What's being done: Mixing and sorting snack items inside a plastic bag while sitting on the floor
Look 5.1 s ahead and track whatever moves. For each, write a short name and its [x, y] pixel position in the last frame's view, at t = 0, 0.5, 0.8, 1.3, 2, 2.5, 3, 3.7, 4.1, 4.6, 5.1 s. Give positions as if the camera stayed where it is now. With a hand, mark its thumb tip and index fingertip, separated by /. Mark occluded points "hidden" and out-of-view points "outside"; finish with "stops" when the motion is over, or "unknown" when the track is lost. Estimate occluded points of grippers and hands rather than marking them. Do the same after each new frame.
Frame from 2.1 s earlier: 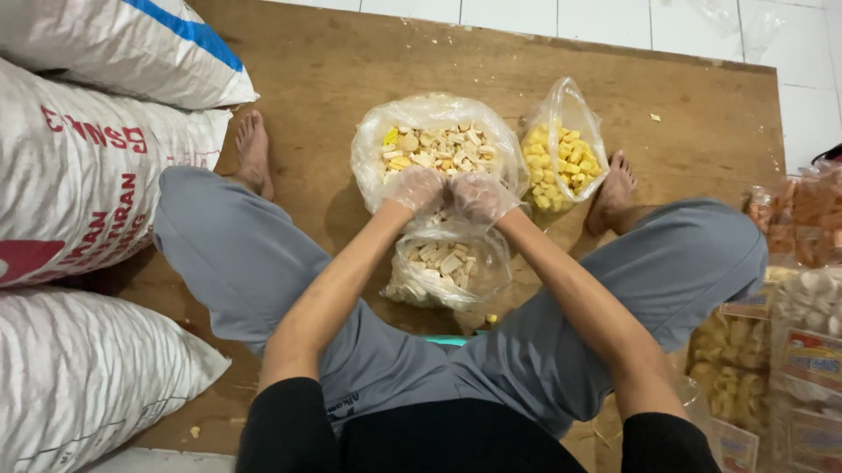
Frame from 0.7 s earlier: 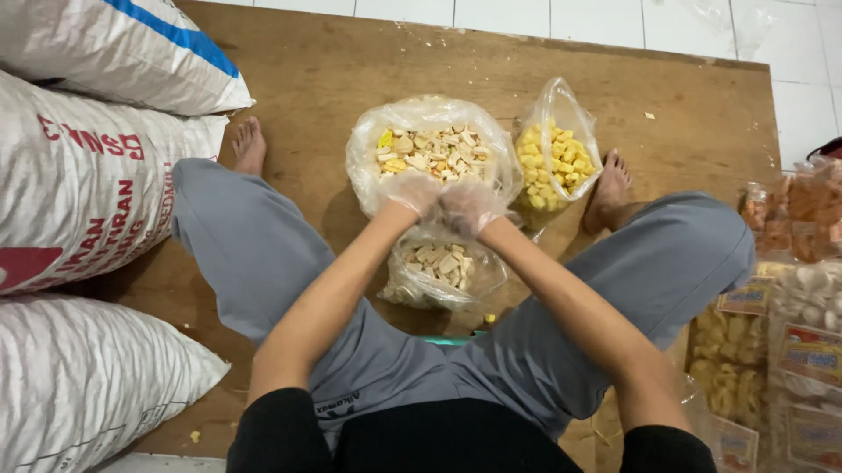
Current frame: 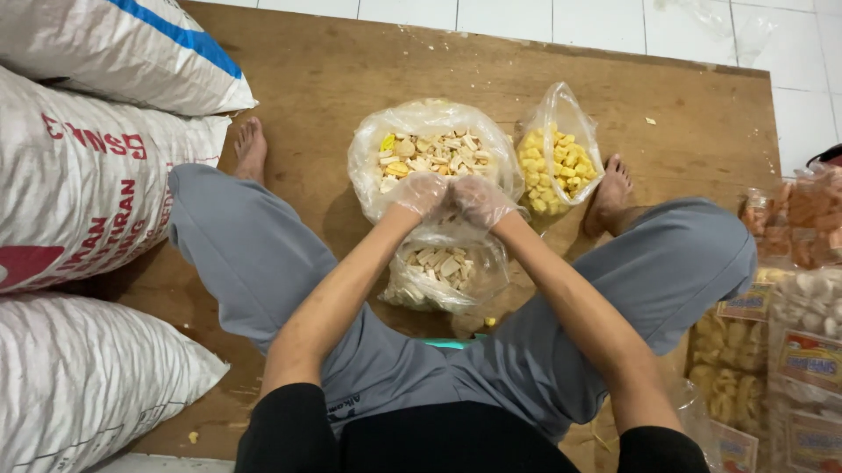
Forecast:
handful of pale snack pieces: [449, 193] [449, 179] [452, 173] [446, 182] [440, 204] [441, 195] [445, 202] [447, 194] [443, 193] [443, 195] [443, 173]
left hand: [441, 199]/[437, 200] [442, 183]/[433, 182] [449, 187]/[432, 183] [452, 216]/[435, 207] [444, 211]/[433, 206] [439, 199]/[432, 201] [443, 200]/[438, 202] [441, 207]/[444, 203] [424, 209]/[422, 207] [434, 194]/[430, 190] [433, 182]/[427, 180]
right hand: [446, 212]/[448, 203] [444, 192]/[441, 183] [445, 187]/[443, 172] [447, 195]/[445, 187] [413, 226]/[421, 215] [423, 219]/[431, 206] [420, 220]/[427, 204] [441, 217]/[448, 199] [436, 210]/[442, 191] [425, 211]/[431, 192] [433, 198]/[439, 179]

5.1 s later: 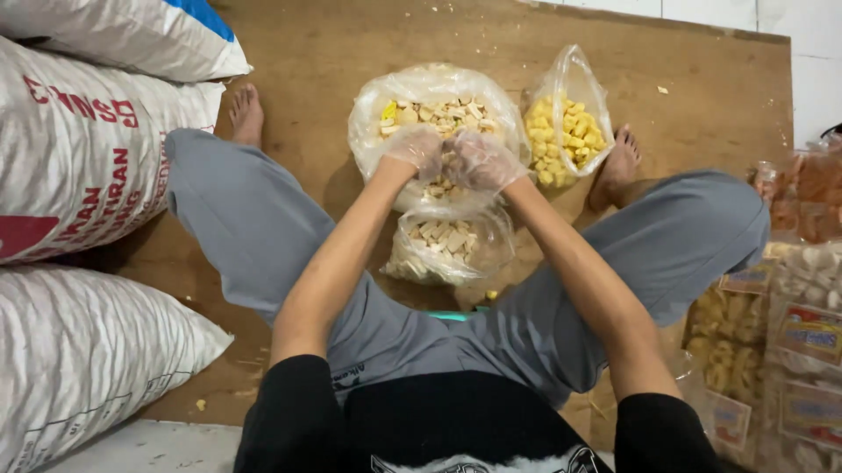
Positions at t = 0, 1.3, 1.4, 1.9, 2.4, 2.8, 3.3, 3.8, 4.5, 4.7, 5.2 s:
handful of pale snack pieces: [447, 151] [444, 178] [446, 175] [449, 155] [451, 173] [456, 168] [454, 163] [453, 161] [457, 212] [453, 210] [453, 180]
left hand: [437, 161]/[431, 158] [441, 186]/[434, 184] [439, 187]/[433, 183] [438, 173]/[433, 174] [436, 194]/[437, 200] [442, 189]/[437, 189] [447, 179]/[441, 174] [452, 177]/[440, 175] [451, 240]/[441, 229] [449, 232]/[439, 223] [446, 203]/[436, 198]
right hand: [436, 177]/[443, 157] [445, 182]/[445, 176] [440, 184]/[442, 177] [447, 178]/[456, 169] [457, 197]/[475, 197] [450, 175]/[459, 171] [458, 174]/[463, 175] [454, 187]/[471, 191] [455, 241]/[475, 241] [453, 236]/[473, 236] [457, 208]/[471, 207]

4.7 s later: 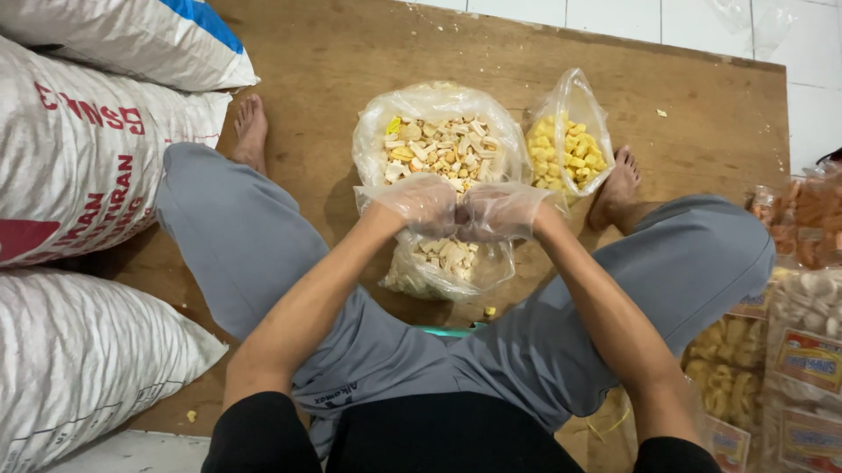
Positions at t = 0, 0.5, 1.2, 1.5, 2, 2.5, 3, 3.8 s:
handful of pale snack pieces: [459, 210] [458, 182] [456, 169] [460, 156] [457, 191] [447, 181] [447, 181] [451, 166]
left hand: [454, 233]/[444, 224] [451, 204]/[441, 200] [453, 177]/[444, 179] [457, 165]/[445, 167] [466, 206]/[446, 200] [433, 208]/[427, 198] [443, 192]/[437, 182] [444, 176]/[440, 188]
right hand: [458, 235]/[478, 237] [462, 209]/[476, 209] [444, 183]/[456, 179] [450, 167]/[460, 164] [451, 200]/[457, 192] [454, 216]/[454, 203] [429, 200]/[430, 189] [451, 182]/[448, 183]

